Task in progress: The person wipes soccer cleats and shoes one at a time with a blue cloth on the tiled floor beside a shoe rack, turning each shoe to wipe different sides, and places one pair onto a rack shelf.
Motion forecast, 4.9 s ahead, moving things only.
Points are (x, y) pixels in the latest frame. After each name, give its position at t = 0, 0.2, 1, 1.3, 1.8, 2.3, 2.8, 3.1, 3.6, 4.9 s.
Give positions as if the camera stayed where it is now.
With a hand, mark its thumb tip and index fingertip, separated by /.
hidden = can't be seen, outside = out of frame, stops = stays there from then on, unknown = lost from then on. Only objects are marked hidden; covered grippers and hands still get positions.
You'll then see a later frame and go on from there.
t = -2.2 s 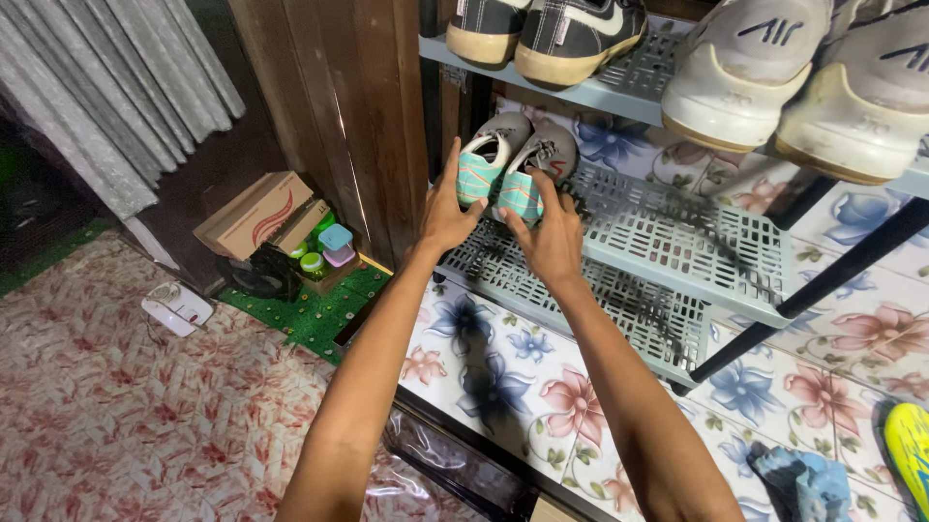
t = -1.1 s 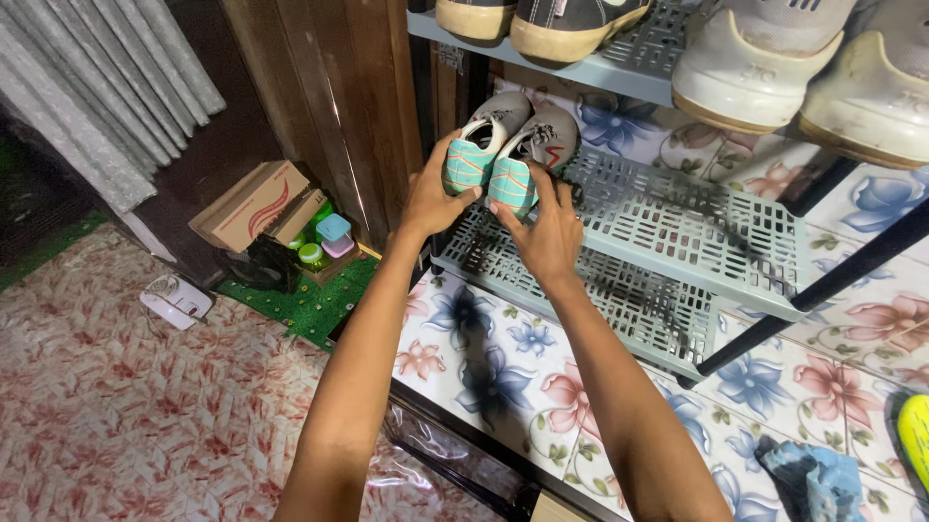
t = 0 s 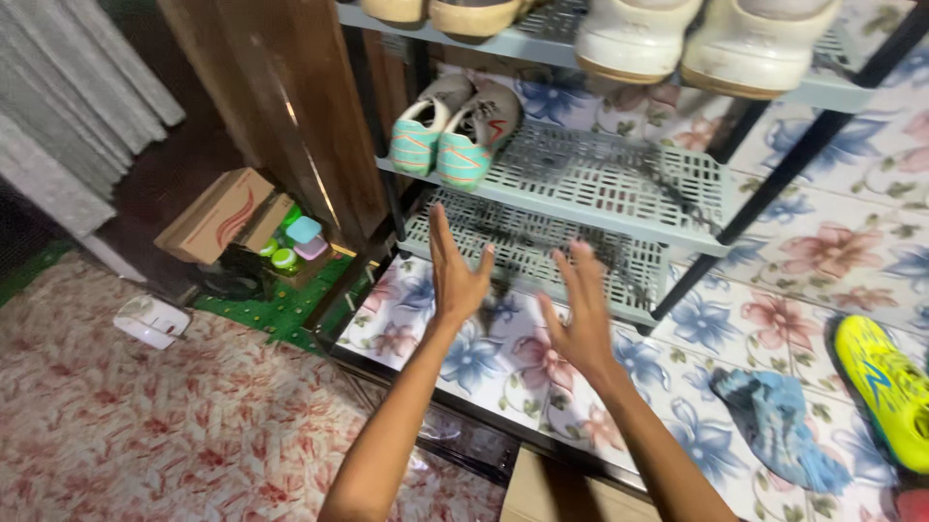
blue cloth: (777, 423) (777, 423) (777, 423) (777, 423) (777, 423) (777, 423) (777, 423) (777, 423) (777, 423) (903, 485)
neon yellow soccer cleat: (888, 389) (888, 389) (888, 389) (888, 389) (888, 389) (888, 389) (888, 389) (888, 389) (878, 338) (730, 342)
neon yellow soccer cleat: hidden outside outside outside outside outside (902, 370) (926, 368) (911, 353) (752, 394)
left hand: (491, 246)/(434, 204) (573, 294)/(528, 240) (901, 408)/outside outside outside outside (892, 354)/outside (921, 440)/outside (880, 419)/(890, 389) (716, 441)/(696, 378)
right hand: (541, 299)/(560, 257) (684, 361)/(718, 333) (735, 417)/(757, 394) (766, 422)/(787, 403) (769, 423)/(781, 395) (785, 429)/(807, 409) (778, 429)/(790, 404) (765, 432)/(785, 399) (767, 430)/(787, 405) (816, 461)/(865, 446)

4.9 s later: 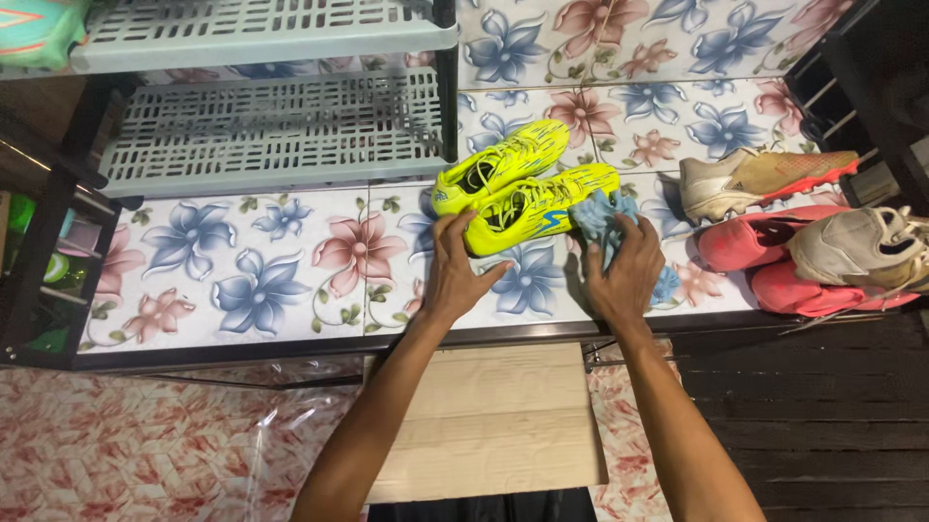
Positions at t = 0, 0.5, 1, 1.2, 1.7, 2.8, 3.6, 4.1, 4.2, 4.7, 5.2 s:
blue cloth: (617, 232) (637, 217) (600, 157) (605, 173) (581, 174) (617, 149) (623, 194) (628, 193) (627, 192) (575, 219) (573, 211)
neon yellow soccer cleat: (541, 207) (552, 211) (542, 205) (548, 206) (555, 202) (556, 202) (543, 209) (544, 212) (545, 211) (548, 208) (559, 201)
left hand: (509, 266)/(468, 214) (530, 259)/(504, 223) (529, 249)/(499, 212) (525, 245)/(499, 211) (524, 239)/(495, 208) (525, 235)/(497, 207) (521, 244)/(489, 214) (522, 250)/(492, 215) (523, 249)/(492, 214) (521, 248)/(490, 215) (525, 243)/(497, 211)
right hand: (592, 245)/(623, 212) (632, 221)/(648, 204) (607, 182)/(619, 158) (591, 184)/(608, 160) (573, 214)/(575, 178) (593, 168)/(626, 163) (585, 210)/(616, 186) (595, 214)/(626, 195) (604, 212)/(631, 191) (568, 236)/(584, 201) (548, 242)/(563, 197)

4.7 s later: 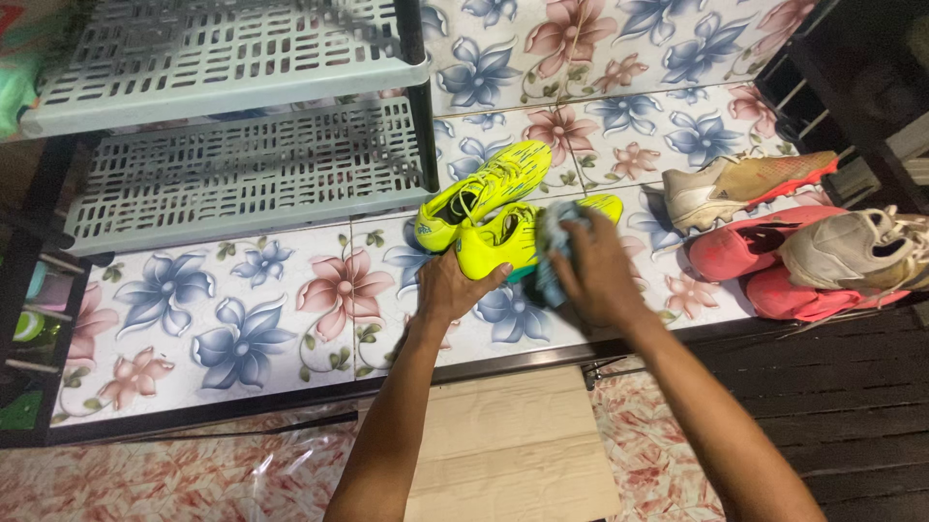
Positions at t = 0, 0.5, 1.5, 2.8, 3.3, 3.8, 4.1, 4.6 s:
blue cloth: (559, 239) (557, 232) (608, 201) (515, 260) (543, 236) (581, 221) (548, 231) (542, 228)
neon yellow soccer cleat: (531, 235) (533, 229) (537, 233) (550, 231) (540, 230) stops
left hand: (509, 272)/(475, 241) (512, 266)/(482, 236) (513, 262)/(482, 234) (513, 293)/(484, 232) (509, 280)/(476, 232) (521, 283)/(473, 225) (515, 283)/(474, 225) (511, 285)/(473, 228)
right hand: (554, 256)/(567, 221) (535, 264)/(546, 219) (595, 224)/(601, 189) (523, 304)/(516, 266) (531, 274)/(543, 227) (578, 247)/(575, 213) (541, 256)/(542, 224) (543, 265)/(541, 235)

